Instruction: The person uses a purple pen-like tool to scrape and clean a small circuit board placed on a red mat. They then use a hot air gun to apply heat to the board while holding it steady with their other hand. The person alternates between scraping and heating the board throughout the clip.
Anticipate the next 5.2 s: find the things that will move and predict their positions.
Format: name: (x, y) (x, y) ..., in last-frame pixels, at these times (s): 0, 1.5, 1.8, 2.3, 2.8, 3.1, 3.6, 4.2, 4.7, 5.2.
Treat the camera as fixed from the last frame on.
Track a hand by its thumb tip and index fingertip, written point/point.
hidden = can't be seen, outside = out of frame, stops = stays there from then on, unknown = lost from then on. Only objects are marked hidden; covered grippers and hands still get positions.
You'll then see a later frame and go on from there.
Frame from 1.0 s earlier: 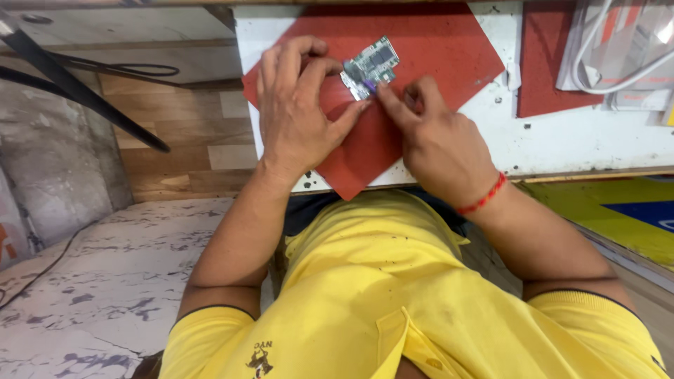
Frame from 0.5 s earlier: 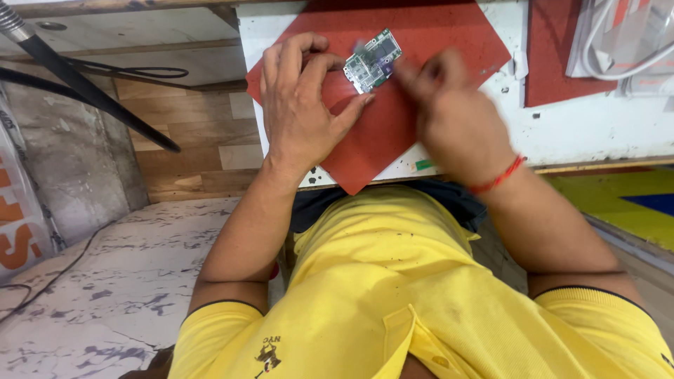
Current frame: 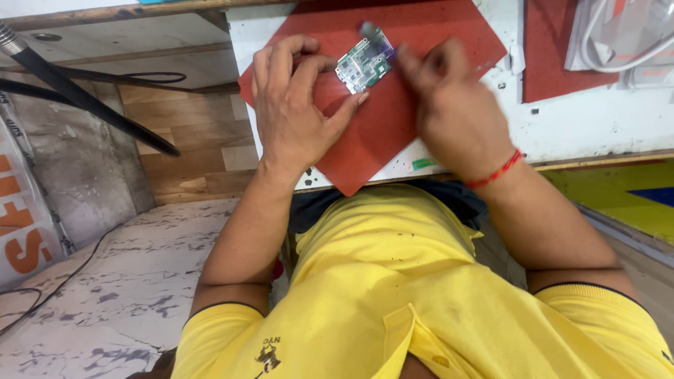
purple-handled cleaning brush: (386, 49) (392, 38) (395, 42) (359, 88) (374, 74) (350, 57) (391, 48) (361, 83) (363, 67) (374, 56)
left hand: (360, 96)/(331, 70) (356, 97)/(327, 67) (358, 97)/(329, 69) (358, 93)/(331, 59) (363, 95)/(330, 53) (364, 94)/(328, 45) (365, 98)/(333, 50) (358, 109)/(333, 71) (355, 96)/(327, 61) (352, 92)/(322, 63)
right hand: (426, 100)/(394, 64) (430, 94)/(400, 59) (446, 76)/(409, 31) (429, 104)/(389, 73) (437, 113)/(394, 78) (405, 109)/(372, 67) (425, 97)/(393, 61) (413, 127)/(378, 86) (427, 100)/(388, 57) (427, 97)/(392, 52)

